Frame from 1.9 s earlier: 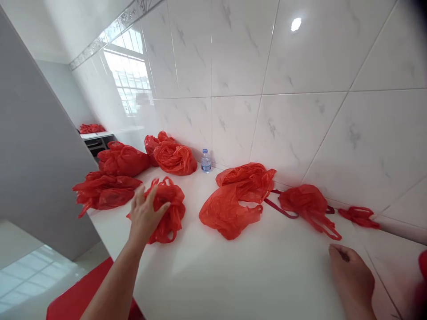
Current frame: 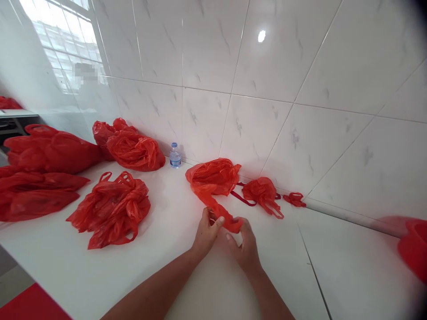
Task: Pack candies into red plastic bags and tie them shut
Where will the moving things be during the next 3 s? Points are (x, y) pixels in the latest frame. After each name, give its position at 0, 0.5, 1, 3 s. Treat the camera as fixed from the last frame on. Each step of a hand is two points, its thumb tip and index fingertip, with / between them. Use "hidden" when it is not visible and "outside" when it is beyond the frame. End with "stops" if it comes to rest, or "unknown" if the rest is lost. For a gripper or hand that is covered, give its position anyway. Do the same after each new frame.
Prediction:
red plastic bag: (219, 211) (204, 221) (222, 220) (237, 249)
right hand: (231, 234)/(232, 228) (245, 225)/(227, 236) (243, 225)/(245, 230) (257, 263)/(251, 240)

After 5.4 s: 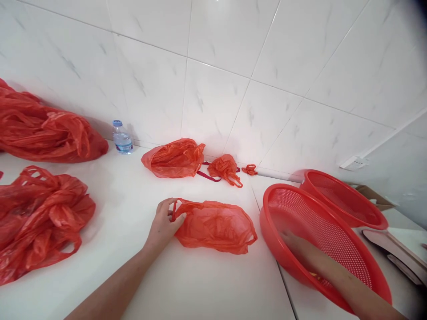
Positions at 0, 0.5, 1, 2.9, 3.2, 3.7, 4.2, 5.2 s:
red plastic bag: (215, 228) (215, 228) (215, 228) (214, 229) (213, 228) (206, 230) (212, 230) (220, 262)
bunch of dark red candy packets: hidden hidden (273, 217) (216, 227) (216, 227) (216, 227) (216, 227) hidden
red and yellow candy packet: (315, 276) (315, 276) (315, 276) hidden (284, 222) (206, 224) (206, 224) hidden
left hand: (182, 213)/(179, 201) (183, 211)/(178, 202) (183, 209)/(178, 201) (183, 212)/(179, 202) (184, 213)/(179, 202) (183, 213)/(180, 203) (175, 210)/(163, 202) (155, 210)/(148, 181)

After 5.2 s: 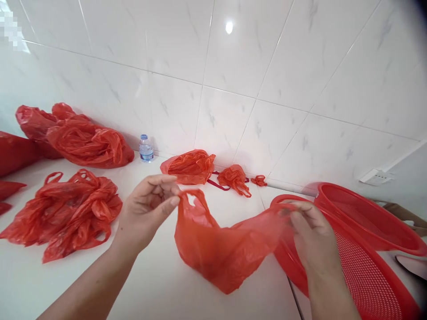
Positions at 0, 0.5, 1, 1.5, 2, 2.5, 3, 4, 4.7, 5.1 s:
red plastic bag: (225, 249) (221, 249) (224, 247) (215, 218) (211, 209) (213, 206) (211, 211) (211, 217) stops
left hand: (177, 200)/(173, 179) (198, 242)/(193, 204) (210, 228)/(215, 222) (202, 198)/(203, 199) (197, 191)/(198, 190) (200, 185)/(207, 187) (204, 189)/(205, 189) (211, 193)/(215, 193) (211, 193)/(212, 191) (213, 196)/(214, 196)
right hand: (291, 212)/(289, 206) (248, 234)/(265, 217) (262, 245)/(271, 233) (237, 201)/(234, 191) (234, 190)/(232, 191) (228, 192)/(228, 192) (228, 188)/(216, 194) (214, 196)/(213, 198) (211, 200)/(211, 192) (214, 199)/(212, 199)

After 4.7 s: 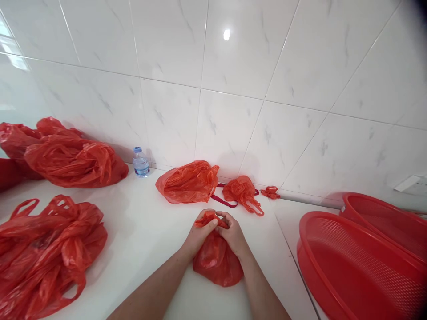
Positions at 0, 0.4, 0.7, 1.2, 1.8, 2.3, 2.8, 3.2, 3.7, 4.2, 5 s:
red plastic bag: (217, 255) (216, 255) (217, 256) (220, 256) (222, 255) (227, 235) (219, 239) (202, 229) (49, 243) (89, 221) (89, 221)
red plastic bag: (242, 191) (242, 191) (242, 191) (242, 191) (242, 191) (242, 191) (242, 191) (242, 191) (242, 191) (242, 191) (252, 206)
left hand: (216, 219)/(216, 215) (218, 223)/(220, 221) (216, 220)/(222, 217) (223, 232)/(229, 225) (215, 229)/(224, 219) (201, 214)/(205, 223) (224, 246)/(228, 220) (187, 227)/(196, 217) (78, 228)/(57, 213) (209, 242)/(211, 224) (242, 233)/(237, 210)
right hand: (215, 226)/(216, 214) (220, 223)/(217, 222) (223, 223)/(218, 220) (224, 224)/(221, 219) (237, 217)/(233, 216) (261, 220)/(260, 217) (227, 219)/(224, 219) (235, 216)/(235, 215) (234, 216)/(232, 215) (245, 209)/(251, 202) (251, 220)/(247, 217)

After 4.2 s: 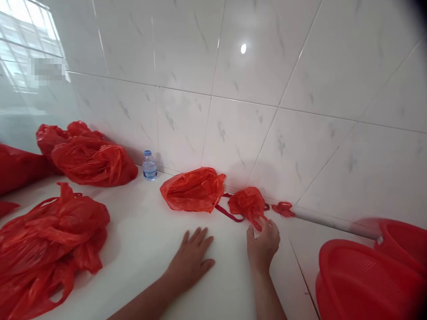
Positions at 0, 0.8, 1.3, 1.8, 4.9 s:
red plastic bag: (248, 204) (260, 224) (267, 239) (243, 246) outside
left hand: (208, 260)/(212, 239) (246, 255)/(242, 227) (233, 232)/(231, 226) (212, 249)/(213, 248) (193, 290)/(207, 280)
right hand: (252, 226)/(259, 218) (258, 241)/(254, 236) (265, 248)/(266, 255) (287, 264)/(279, 272) outside/(222, 297)

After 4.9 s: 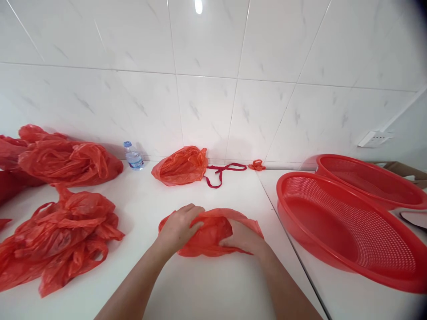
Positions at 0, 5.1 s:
red plastic bag: (212, 233) (200, 226)
red plastic colander basket: (370, 182) (300, 207)
left hand: (198, 221)/(206, 215) (271, 282)/(276, 281)
right hand: (221, 240)/(218, 223) (302, 243)/(286, 233)

